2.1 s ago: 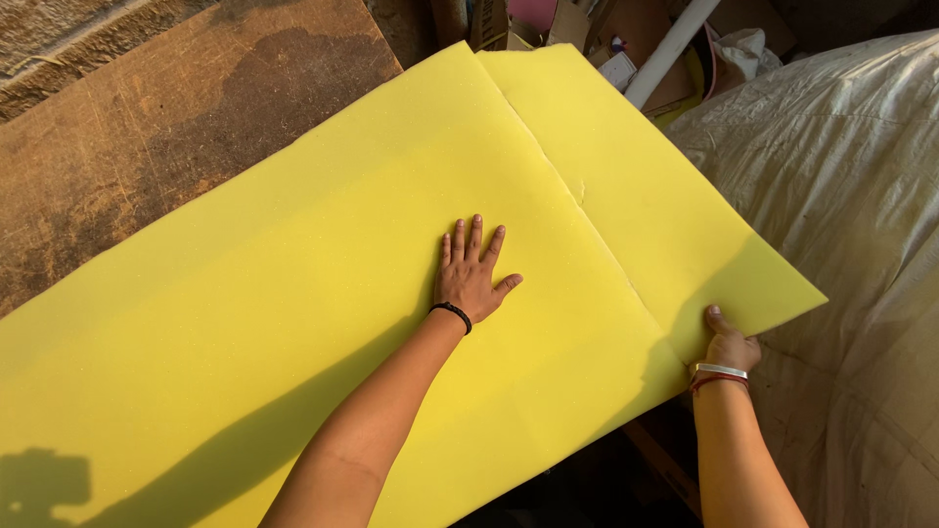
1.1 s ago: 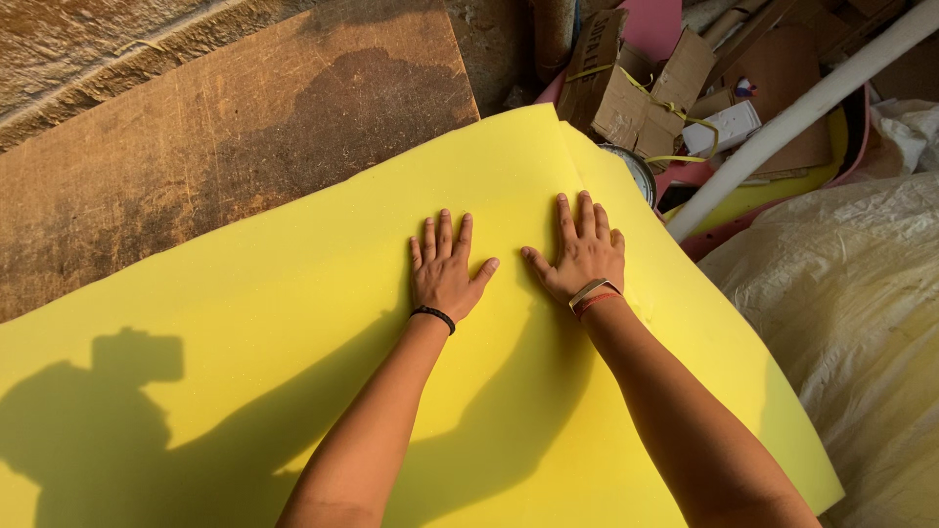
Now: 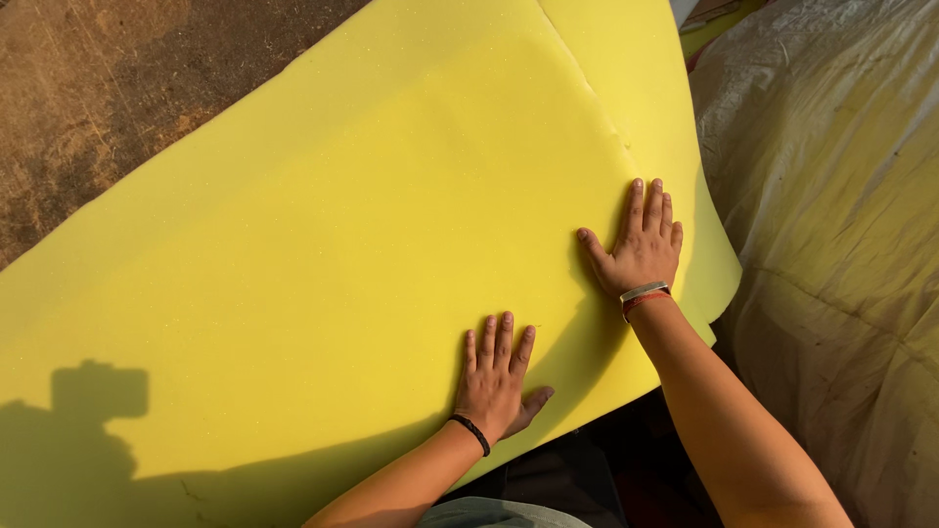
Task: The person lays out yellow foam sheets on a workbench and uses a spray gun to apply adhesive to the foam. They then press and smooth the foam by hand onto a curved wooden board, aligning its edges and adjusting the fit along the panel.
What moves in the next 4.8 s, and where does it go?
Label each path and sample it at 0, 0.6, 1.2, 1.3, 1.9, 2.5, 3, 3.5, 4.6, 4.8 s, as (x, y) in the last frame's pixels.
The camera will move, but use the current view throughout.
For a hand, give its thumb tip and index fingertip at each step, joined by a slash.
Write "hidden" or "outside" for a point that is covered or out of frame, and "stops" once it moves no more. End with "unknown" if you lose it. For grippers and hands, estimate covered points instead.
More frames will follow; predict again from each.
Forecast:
left hand: (547, 375)/(525, 314) (306, 259)/(262, 225) (227, 232)/(185, 196) (169, 252)/(125, 225) (264, 212)/(204, 176) (128, 437)/(71, 451) (316, 413)/(267, 385) (324, 403)/(277, 362) (428, 146)/(391, 88) (426, 145)/(389, 88)
right hand: (582, 230)/(642, 180) (405, 289)/(405, 229) (283, 162)/(283, 110) (288, 161)/(287, 109) (294, 152)/(294, 100) (277, 195)/(280, 145) (320, 398)/(327, 347) (547, 254)/(609, 221) (438, 111)/(477, 55) (448, 137)/(482, 79)

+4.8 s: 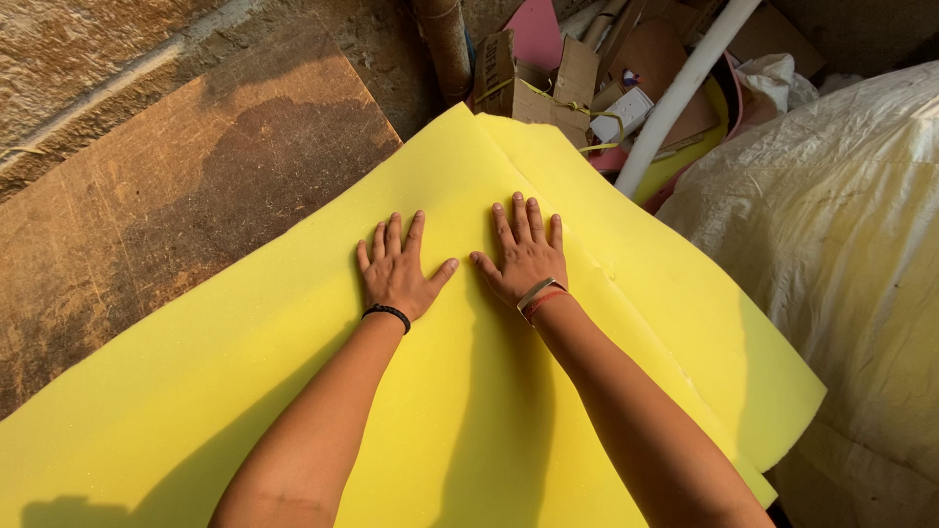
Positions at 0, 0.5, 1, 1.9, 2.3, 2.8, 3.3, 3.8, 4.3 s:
large yellow foam sheet: (411, 367) (411, 367) (403, 343) (375, 344) (359, 361) stops
left hand: (453, 263)/(417, 213) (452, 259)/(416, 213) (585, 322)/(586, 274) (585, 329)/(585, 281) (580, 317)/(576, 259) (447, 455)/(410, 404) outside outside outside
right hand: (477, 256)/(507, 201) (541, 328)/(597, 280) (655, 230)/(684, 232) (653, 237)/(618, 248) (638, 274)/(666, 234) (543, 331)/(571, 275) outside/(313, 500) outside outside

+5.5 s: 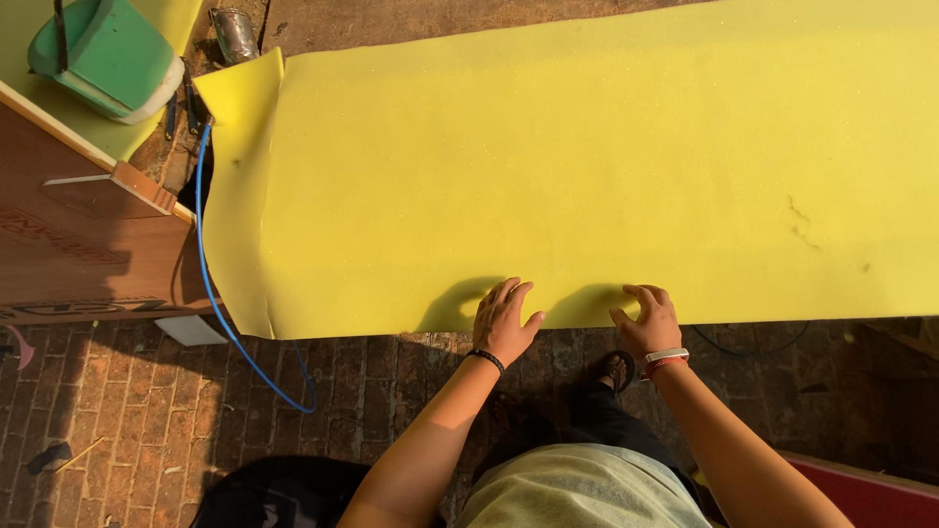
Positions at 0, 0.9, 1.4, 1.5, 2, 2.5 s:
large yellow foam sheet: (587, 176) (618, 177) (635, 189) (637, 186) (632, 170) outside
left hand: (541, 313)/(527, 281) (612, 299)/(636, 242) (624, 290)/(625, 243) (611, 302)/(608, 256) (607, 339)/(605, 265) outside
right hand: (614, 310)/(631, 285) (707, 263)/(696, 263) (697, 288)/(664, 273) (699, 278)/(664, 263) (757, 237)/(707, 220) outside

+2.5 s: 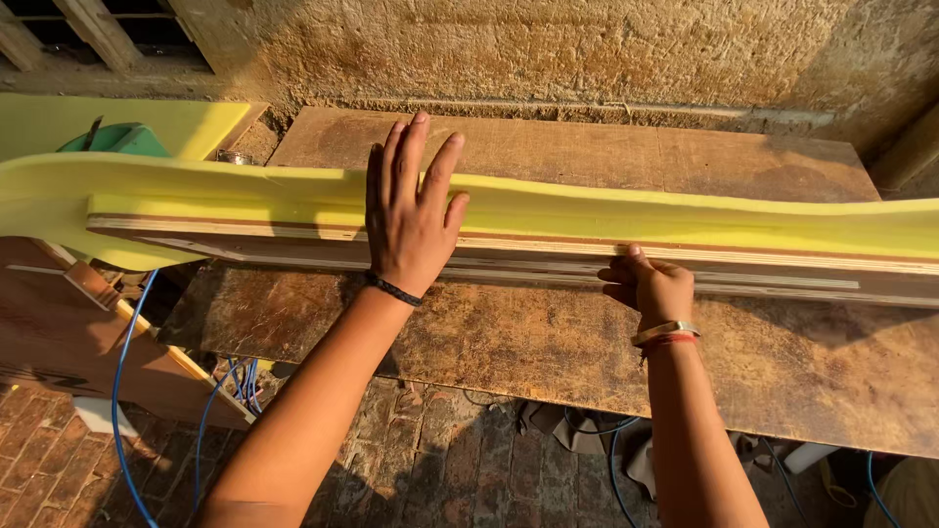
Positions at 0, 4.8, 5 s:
large yellow foam sheet: (484, 202) hidden (677, 155)
curved wooden panel: (514, 261) hidden (721, 264)
right hand: (635, 246)/(620, 258) outside outside/(856, 516)

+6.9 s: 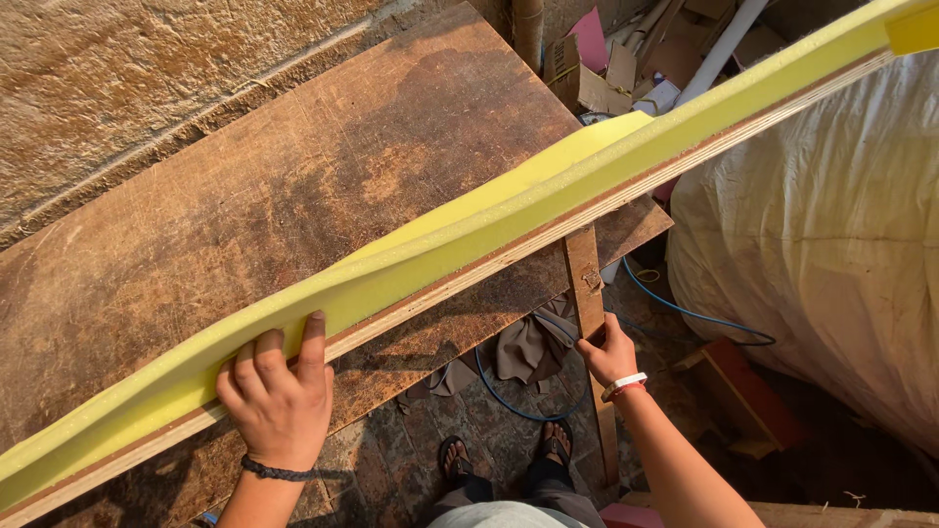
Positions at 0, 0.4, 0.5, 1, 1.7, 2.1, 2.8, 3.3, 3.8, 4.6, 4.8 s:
large yellow foam sheet: (440, 246) (415, 236) (415, 243) (357, 236) (198, 363) (114, 402) (105, 337) (123, 214) (88, 235) outside outside
curved wooden panel: (455, 286) (435, 272) (429, 278) (386, 293) (192, 454) (187, 444) (228, 368) (265, 304) (190, 311) (77, 387) (62, 384)
narrow wooden plank: (594, 345) (577, 336) (569, 341) (543, 346) (555, 357) (555, 357) (555, 357) (539, 327) (472, 346) (283, 422) (285, 442)
left hand: (307, 355)/(314, 309) (304, 329)/(312, 296) (306, 324)/(314, 296) (306, 316)/(309, 282) (338, 375)/(337, 367) (195, 499)/(185, 483) (63, 485)/outside (162, 346)/(60, 285) (109, 322)/(12, 265) outside outside
right hand: (578, 339)/(595, 329) (555, 329)/(569, 316) (542, 333)/(555, 315) (515, 336)/(538, 322) (598, 426)/(621, 416) (604, 433)/(617, 422) (380, 340)/(400, 318) (499, 295)/(547, 262) (436, 320)/(446, 310) (237, 410)/(249, 412) (229, 414)/(243, 414)

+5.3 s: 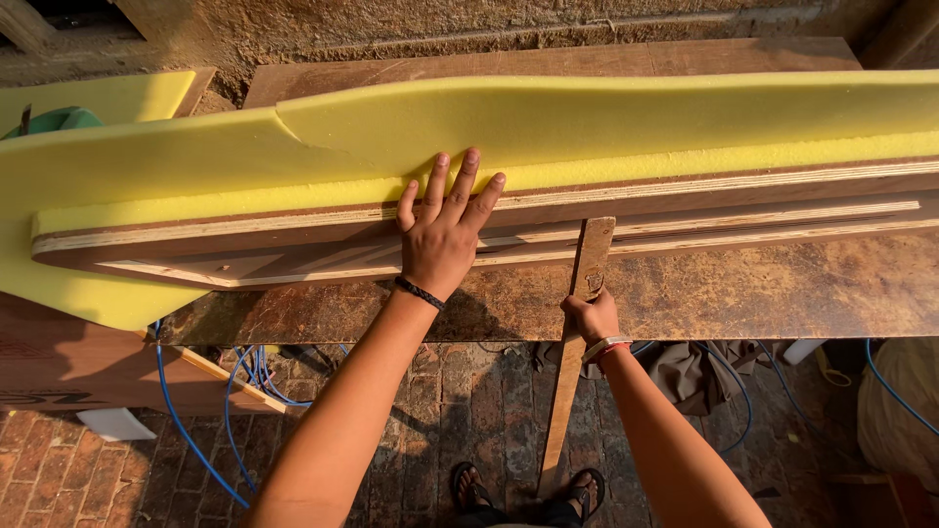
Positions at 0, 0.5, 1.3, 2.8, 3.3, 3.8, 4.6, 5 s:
large yellow foam sheet: (484, 132) (512, 65) (693, 61) (763, 82) (720, 70) (773, 76) (785, 107) (860, 114)
curved wooden panel: (506, 227) (522, 190) (672, 201) (773, 215) (765, 203) (802, 202) (827, 207) (835, 196)
narrow wooden plank: (574, 345) (582, 341) (798, 396) (809, 370) (801, 377) (808, 368) (801, 371) (793, 360)
left hand: (456, 204)/(501, 173) (454, 163)/(491, 101) (627, 188)/(660, 101) (788, 162)/(864, 122) (772, 156)/(849, 100) (787, 163)/(875, 120) (800, 166)/(875, 138) (810, 169)/(874, 147)
right hand: (564, 293)/(570, 287) (574, 294)/(611, 275) (800, 328)/(849, 325) (802, 308)/(842, 296) (795, 323)/(829, 316) (809, 309)/(843, 306) (791, 318)/(823, 319) (786, 311)/(814, 311)

